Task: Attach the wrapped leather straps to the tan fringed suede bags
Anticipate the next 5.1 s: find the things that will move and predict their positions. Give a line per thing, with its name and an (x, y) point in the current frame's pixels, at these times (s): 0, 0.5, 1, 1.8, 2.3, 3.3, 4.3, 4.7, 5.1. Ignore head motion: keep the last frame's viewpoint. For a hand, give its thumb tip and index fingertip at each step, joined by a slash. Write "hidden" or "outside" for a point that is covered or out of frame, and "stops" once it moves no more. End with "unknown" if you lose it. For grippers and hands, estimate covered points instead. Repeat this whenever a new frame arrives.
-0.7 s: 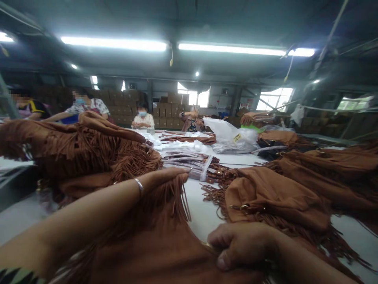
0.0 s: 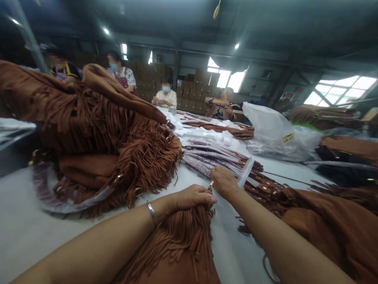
tan fringed suede bag: (174, 254) (177, 248) outside outside outside outside outside outside outside
plastic-wrapped leather strap: (204, 166) (219, 131) (242, 216) hidden hidden (271, 282) outside outside outside
left hand: (217, 199)/(210, 206) (211, 178)/(208, 189) (225, 152)/(237, 162) unknown
right hand: (208, 177)/(209, 172) (214, 144)/(215, 147) (244, 250)/(249, 251) unknown

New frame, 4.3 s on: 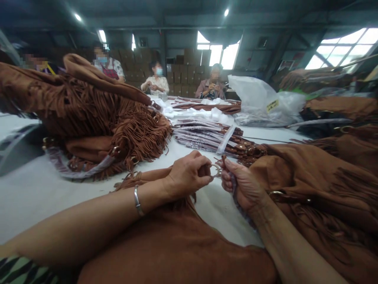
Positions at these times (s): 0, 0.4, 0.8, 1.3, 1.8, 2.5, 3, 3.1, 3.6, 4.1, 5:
tan fringed suede bag: (165, 248) (162, 242) (160, 244) (156, 248) (155, 251) (160, 254) (159, 254) (159, 254) (155, 255) (154, 254) (151, 258)
plastic-wrapped leather strap: (237, 199) (228, 199) (218, 198) (219, 204) (229, 207) (233, 211) (230, 213) (231, 213) (232, 213) (233, 214) (228, 209)
left hand: (210, 177)/(209, 169) (208, 177)/(203, 164) (207, 175)/(202, 161) (206, 177)/(204, 159) (208, 187)/(204, 175) (208, 190)/(204, 178) (207, 191)/(203, 181) (206, 190)/(202, 183) stops
right hand: (223, 159)/(223, 167) (213, 164)/(218, 171) (206, 165)/(212, 170) (204, 162)/(210, 170) (207, 166)/(215, 174) (208, 165)/(215, 181) (205, 167)/(212, 183) (206, 168)/(211, 184) (209, 169)/(214, 184) (207, 169)/(213, 187) (207, 176)/(213, 192)

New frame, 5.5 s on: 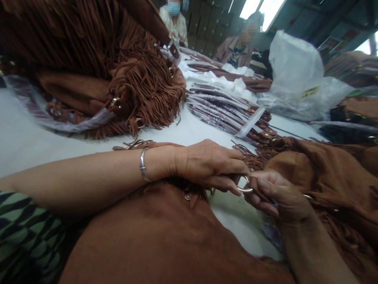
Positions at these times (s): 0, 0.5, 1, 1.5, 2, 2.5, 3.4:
plastic-wrapped leather strap: (270, 227) (278, 230) (283, 229) (288, 235) (300, 241) (305, 250) (296, 246)
left hand: (243, 197)/(246, 179) (245, 198)/(237, 176) (245, 196)/(236, 181) (241, 194)/(242, 176) (242, 198)/(241, 175) (247, 207)/(237, 181) (245, 205)/(238, 182)
right hand: (260, 182)/(256, 202) (261, 182)/(255, 200) (258, 183)/(254, 204) (257, 185)/(251, 207) (263, 182)/(260, 195) (261, 195)/(264, 210) (267, 195)/(257, 211)

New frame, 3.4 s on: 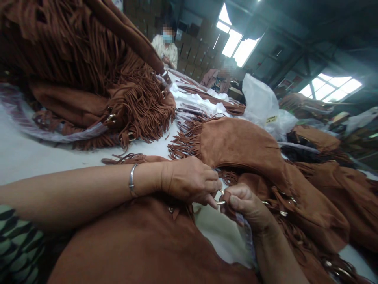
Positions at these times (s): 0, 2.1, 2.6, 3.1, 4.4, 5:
tan fringed suede bag: (139, 246) hidden hidden (138, 245) (141, 267) (141, 275)
plastic-wrapped leather strap: (247, 237) hidden hidden hidden (248, 251) (247, 247)

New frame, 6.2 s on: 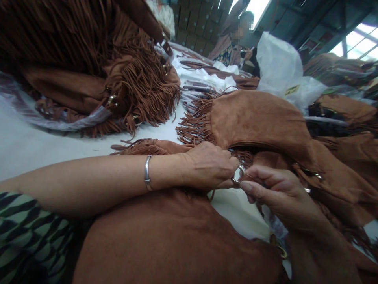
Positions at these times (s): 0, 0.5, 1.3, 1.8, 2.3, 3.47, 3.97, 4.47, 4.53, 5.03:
tan fringed suede bag: (162, 241) (165, 234) (164, 239) (162, 241) (160, 242) (160, 253) (163, 251) (165, 246) (165, 245) (176, 232)
plastic-wrapped leather strap: (276, 226) (277, 225) (264, 217) (257, 213) (259, 216) (273, 239) (266, 214) (258, 201) (258, 199) (256, 178)
left hand: (239, 183)/(225, 169) (239, 188)/(236, 171) (230, 187)/(229, 171) (228, 190)/(229, 176) (230, 188)/(228, 171) (228, 200)/(231, 186) (233, 190)/(224, 174) (236, 189)/(224, 176) (232, 186)/(224, 175) (236, 173)/(230, 178)
right hand: (240, 182)/(244, 190) (241, 184)/(249, 197) (238, 182)/(246, 194) (237, 180)/(248, 196) (234, 181)/(233, 192) (236, 205)/(234, 206) (234, 196)/(232, 191) (238, 192)/(237, 192) (235, 190)/(236, 189) (236, 177)/(235, 175)

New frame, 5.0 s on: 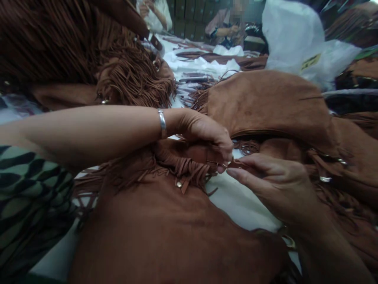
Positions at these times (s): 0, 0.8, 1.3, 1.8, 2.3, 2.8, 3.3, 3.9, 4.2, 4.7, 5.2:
tan fringed suede bag: (165, 229) (171, 259) (168, 262) (160, 242) (160, 246) (156, 248) (150, 240) (149, 237) (156, 243) (156, 239) (158, 223)
plastic-wrapped leather strap: (254, 170) (251, 178) (242, 184) (226, 179) (229, 179) (228, 176) (248, 205) (245, 208) (267, 219) (266, 217) (250, 209)
left hand: (229, 165)/(225, 172) (231, 166)/(230, 176) (227, 184)/(219, 184) (216, 177)/(210, 178) (217, 184)/(209, 179) (216, 179)/(207, 180) (216, 178)/(207, 180) (219, 167)/(222, 159) (217, 172)/(221, 161) (225, 176)/(215, 159) (222, 165)/(210, 155)
right hand: (231, 170)/(230, 168) (241, 174)/(247, 181) (234, 182)/(240, 188) (225, 181)/(229, 185) (222, 178)/(224, 181) (219, 178)/(226, 191) (226, 170)/(224, 187) (223, 161)/(222, 180) (230, 164)/(238, 185) (234, 165)/(243, 185) (224, 158)/(228, 180)

